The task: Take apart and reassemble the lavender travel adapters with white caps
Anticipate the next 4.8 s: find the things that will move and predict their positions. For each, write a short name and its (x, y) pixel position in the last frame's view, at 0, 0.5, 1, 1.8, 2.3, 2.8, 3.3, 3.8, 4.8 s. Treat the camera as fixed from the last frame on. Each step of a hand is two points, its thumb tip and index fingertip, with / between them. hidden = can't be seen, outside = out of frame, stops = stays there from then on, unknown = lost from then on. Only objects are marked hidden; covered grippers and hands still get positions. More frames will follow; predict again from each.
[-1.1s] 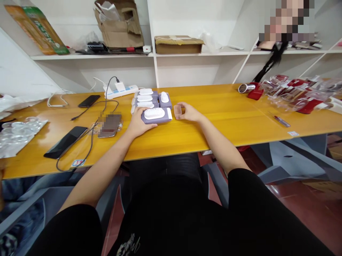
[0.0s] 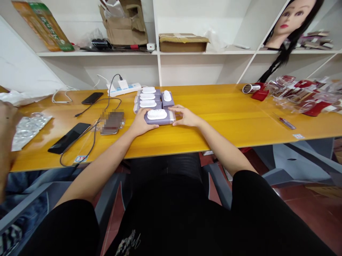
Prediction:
lavender travel adapter with white top: (159, 117) (160, 118) (164, 118) (183, 115) (182, 106) (181, 98) stops
left hand: (158, 127)/(152, 111) (159, 128)/(153, 112) (162, 125)/(157, 111) (164, 129)/(166, 125) (162, 135)/(166, 132) (131, 145)/(134, 144) (118, 136)/(106, 125) (119, 135)/(108, 127) (119, 135)/(108, 127)
right hand: (171, 127)/(166, 110) (170, 130)/(165, 111) (172, 127)/(167, 113) (183, 125)/(180, 106) unknown

